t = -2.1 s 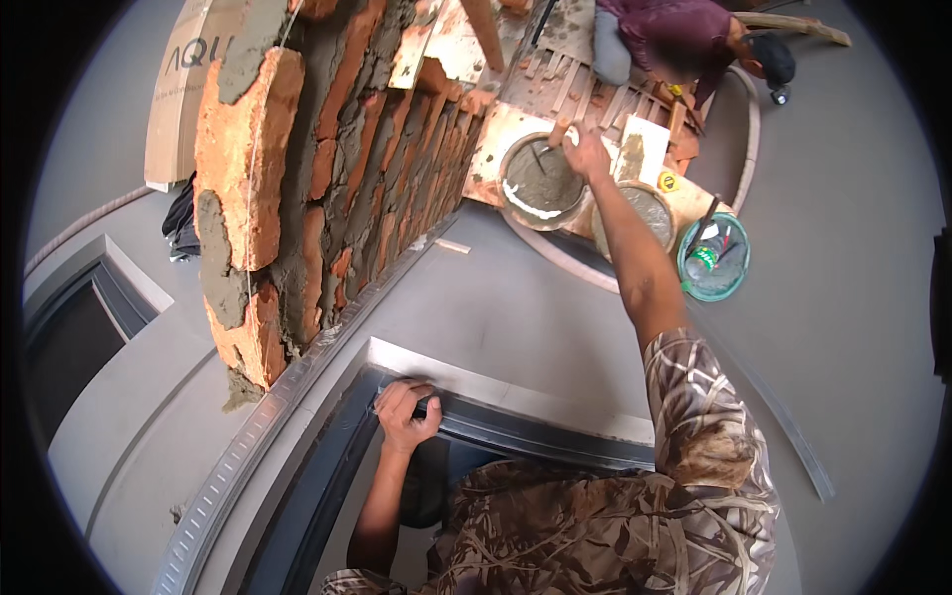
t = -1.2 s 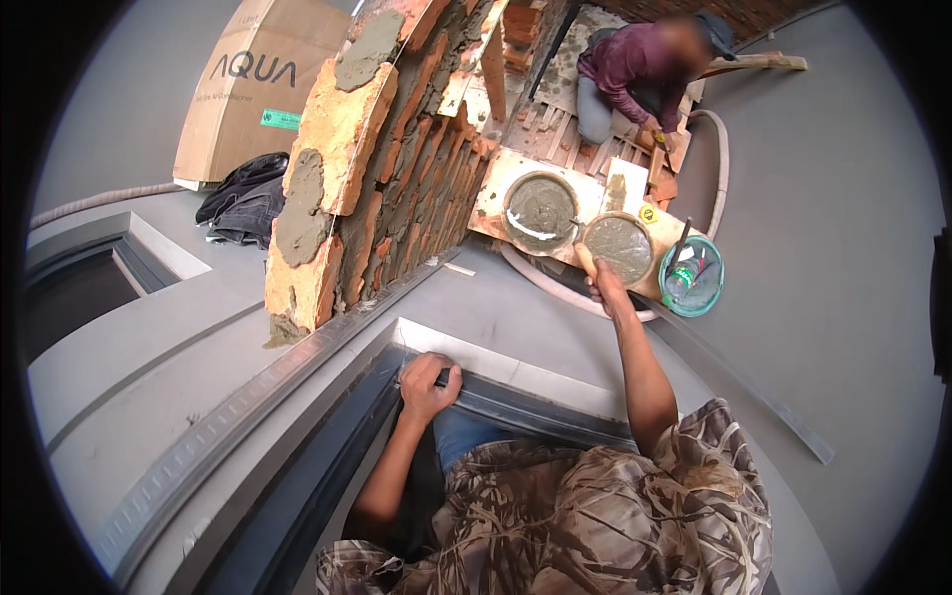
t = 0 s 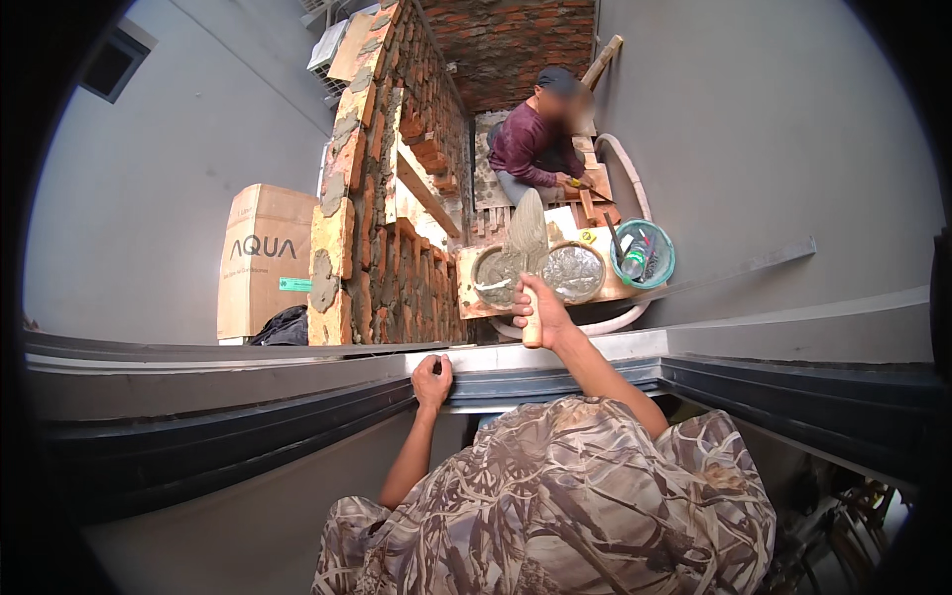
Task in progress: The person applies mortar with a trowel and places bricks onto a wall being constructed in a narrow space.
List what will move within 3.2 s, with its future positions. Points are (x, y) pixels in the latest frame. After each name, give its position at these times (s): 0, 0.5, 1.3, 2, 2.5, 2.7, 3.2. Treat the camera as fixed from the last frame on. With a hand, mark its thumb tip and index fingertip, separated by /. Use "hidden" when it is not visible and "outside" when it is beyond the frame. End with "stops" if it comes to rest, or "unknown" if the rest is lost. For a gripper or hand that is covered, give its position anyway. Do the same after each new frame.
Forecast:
large pointed trowel with orange wooden handle: (528, 257) (549, 270) (620, 275) (587, 292) (583, 295) stops
left hand: (444, 356)/(441, 365) (440, 356)/(438, 364) (441, 355)/(439, 365) (501, 328)/(511, 319) (488, 342)/(504, 334) (483, 346)/(503, 338) (477, 344)/(502, 345)
right hand: (523, 270)/(517, 285) (518, 283)/(526, 297) (593, 269)/(594, 287) (573, 279)/(522, 292) (528, 331)/(512, 300) (522, 340)/(508, 305) (518, 335)/(513, 323)

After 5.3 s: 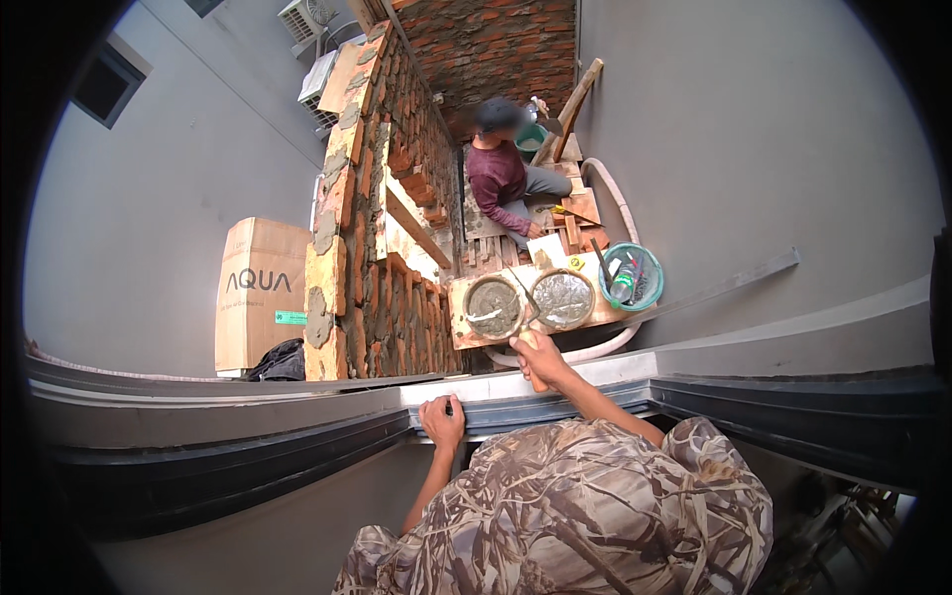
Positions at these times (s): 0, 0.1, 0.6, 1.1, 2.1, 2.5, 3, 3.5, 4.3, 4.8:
large pointed trowel with orange wooden handle: (530, 312) (531, 320) (533, 306) (528, 325) (541, 293) (542, 296) (595, 320) (602, 332) (606, 341) (598, 290)
left hand: (452, 397)/(450, 400) (451, 399)/(449, 402) (452, 399)/(449, 402) (451, 398)/(448, 402) (452, 398)/(450, 402) (451, 396)/(450, 400) (459, 341)/(460, 345) (469, 295)/(465, 299) (455, 262)/(449, 257) (477, 348)/(481, 331)
right hand: (511, 341)/(515, 346) (510, 348)/(515, 352) (520, 338)/(521, 335) (518, 355)/(522, 352) (533, 299)/(534, 297) (536, 301)/(537, 300) (576, 357)/(586, 338) (597, 370)/(607, 350) (601, 377)/(612, 357) (592, 328)/(592, 323)

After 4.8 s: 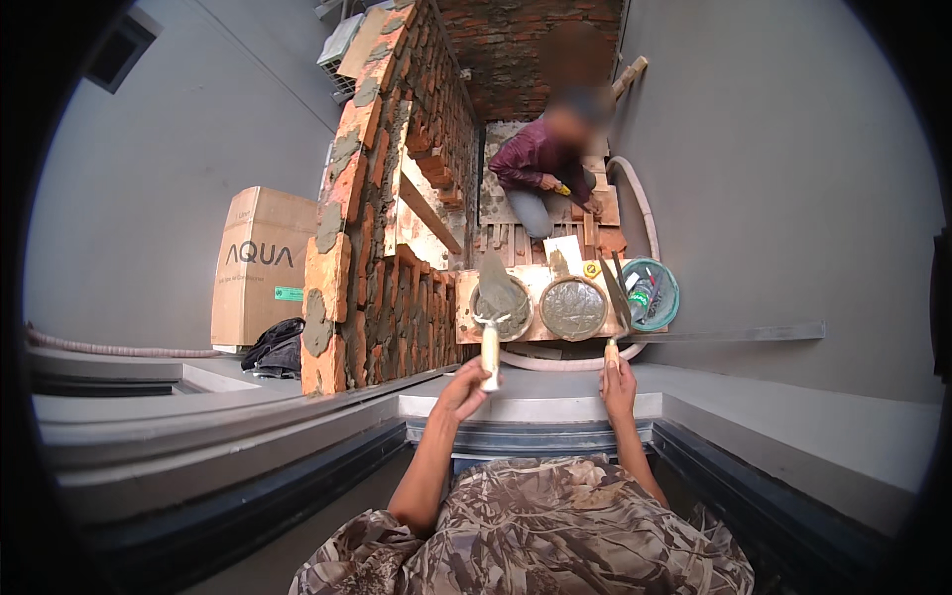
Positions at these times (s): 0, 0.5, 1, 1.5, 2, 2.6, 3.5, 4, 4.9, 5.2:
large pointed trowel with orange wooden handle: (620, 323) (585, 308) (581, 316) (564, 316) (550, 313) (555, 316) (566, 312) (557, 310) (546, 321) (543, 325)
small trowel with pale cream handle: (492, 311) (514, 323) (496, 334) (495, 327) (493, 316) (496, 318) (510, 318) (508, 314) (489, 323) (484, 328)
left hand: (487, 371)/(494, 352) (519, 393)/(506, 363) (510, 395)/(499, 361) (511, 384)/(500, 351) (510, 372)/(498, 343) (511, 377)/(499, 343) (520, 386)/(510, 353) (525, 384)/(507, 355) (508, 374)/(496, 366) (504, 376)/(493, 368)
right hand: (608, 362)/(609, 355) (571, 355)/(571, 347) (564, 357)/(567, 347) (543, 362)/(554, 346) (531, 361)/(542, 343) (534, 362)/(545, 344) (541, 360)/(550, 346) (539, 362)/(545, 346) (536, 364)/(538, 364) (534, 370)/(537, 369)

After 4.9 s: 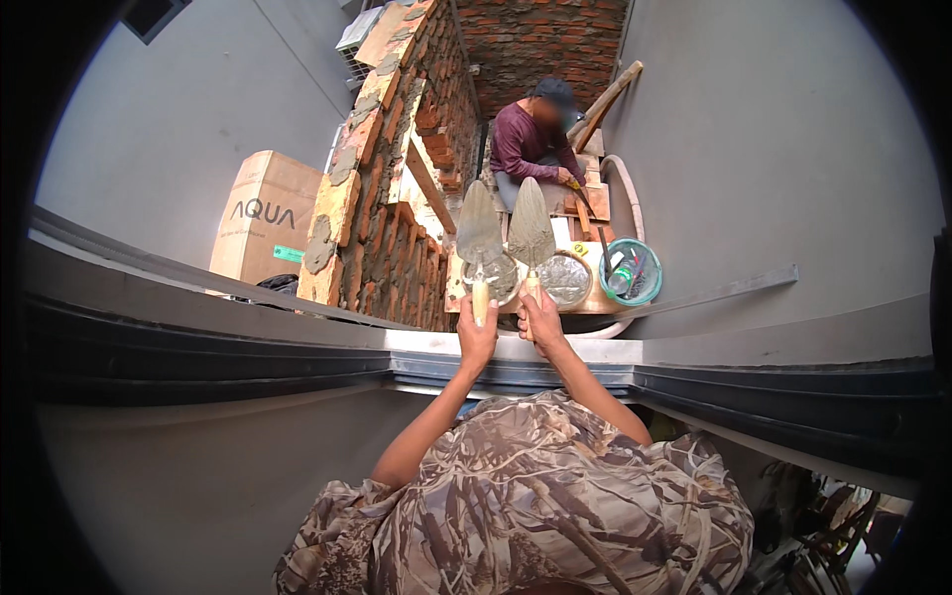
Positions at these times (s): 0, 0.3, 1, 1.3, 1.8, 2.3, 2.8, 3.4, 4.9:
large pointed trowel with orange wooden handle: (531, 253) (529, 256) (564, 261) (567, 257) (553, 259) (549, 269) (549, 286) (538, 260) (502, 271)
small trowel with pale cream handle: (479, 256) (474, 259) (466, 263) (460, 264) (457, 265) (454, 262) (456, 270) (450, 270) (452, 293)
left hand: (493, 303)/(482, 298) (490, 304)/(479, 299) (483, 308)/(472, 301) (478, 314)/(465, 302) (476, 314)/(463, 302) (472, 312)/(464, 308) (438, 316)/(470, 317) (432, 312)/(462, 316) (436, 321)/(464, 326)
right hand: (521, 292)/(522, 295) (519, 298)/(521, 299) (529, 289)/(541, 280) (533, 291)/(539, 292) (525, 299)/(533, 304) (530, 303)/(532, 308) (531, 317)/(534, 322) (523, 309)/(530, 312) (536, 307)/(537, 278)

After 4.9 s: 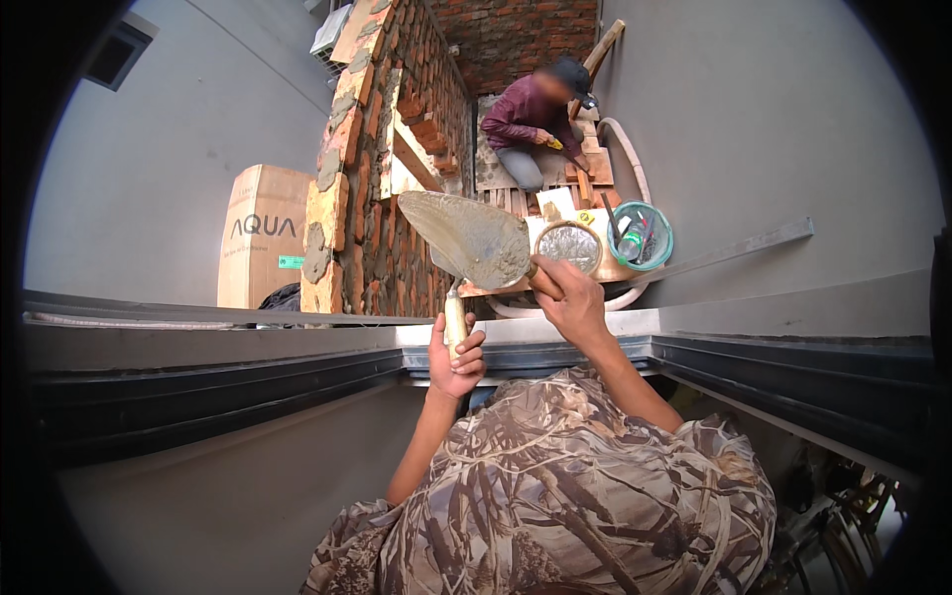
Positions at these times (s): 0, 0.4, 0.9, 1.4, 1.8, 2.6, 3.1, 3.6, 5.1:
large pointed trowel with orange wooden handle: (500, 256) (503, 252) (530, 236) (527, 229) (529, 229) (567, 213) (555, 276) (582, 277) (597, 262)
small trowel with pale cream handle: (454, 284) (454, 278) (451, 274) (452, 273) (452, 273) (437, 271) (454, 261) (494, 268) (556, 249)
left hand: (441, 314)/(469, 317) (440, 316)/(468, 320) (436, 317)/(465, 319) (439, 314)/(466, 317) (439, 313)/(467, 316) (421, 307)/(447, 312) (458, 293)/(458, 301) (491, 286)/(487, 285) (500, 266)/(503, 264)
right hand: (540, 289)/(538, 258) (531, 293)/(541, 263) (538, 288)/(518, 296) (548, 276)/(524, 289) (550, 274)/(527, 289) (546, 279)/(542, 273) (548, 317)/(551, 314) (571, 327)/(583, 300) (594, 277)/(578, 277)

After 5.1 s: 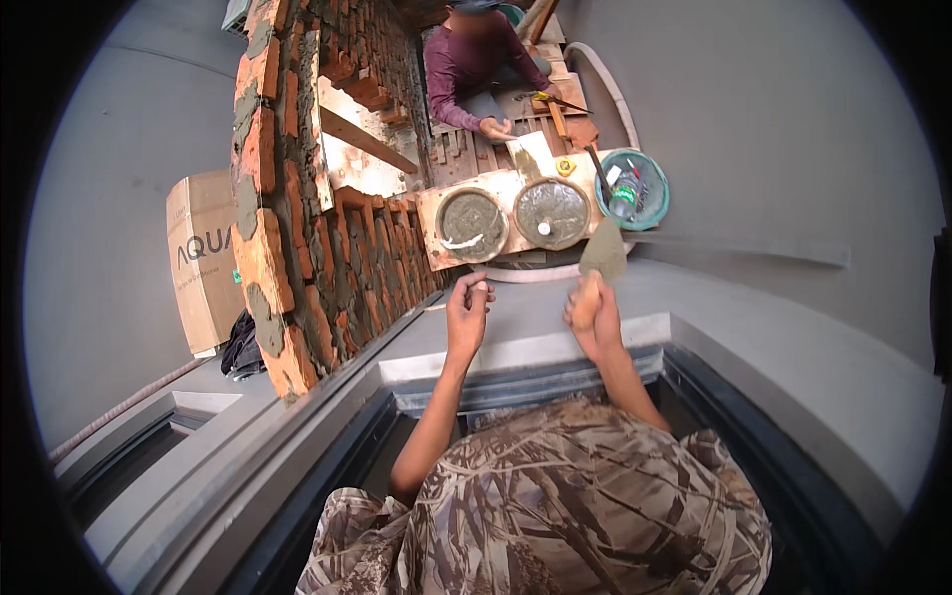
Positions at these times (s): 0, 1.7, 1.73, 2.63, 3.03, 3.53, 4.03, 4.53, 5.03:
large pointed trowel with orange wooden handle: (601, 265) (463, 325) (462, 324) (454, 311) (461, 312) (475, 311) (496, 276) (535, 257) (537, 269)
left hand: (485, 286)/(488, 278) (471, 358)/(447, 338) (469, 355)/(445, 335) (458, 327)/(438, 318) (463, 326)/(445, 319) (471, 323)/(455, 317) (478, 333)/(461, 324) (497, 327)/(479, 323) (493, 359)/(485, 343)
right hand: (598, 285)/(578, 284) (469, 313)/(447, 340) (467, 311)/(446, 338) (460, 306)/(443, 327) (469, 307)/(454, 326) (480, 306)/(463, 323) (486, 292)/(484, 302) (499, 303)/(499, 284) (511, 322)/(505, 298)

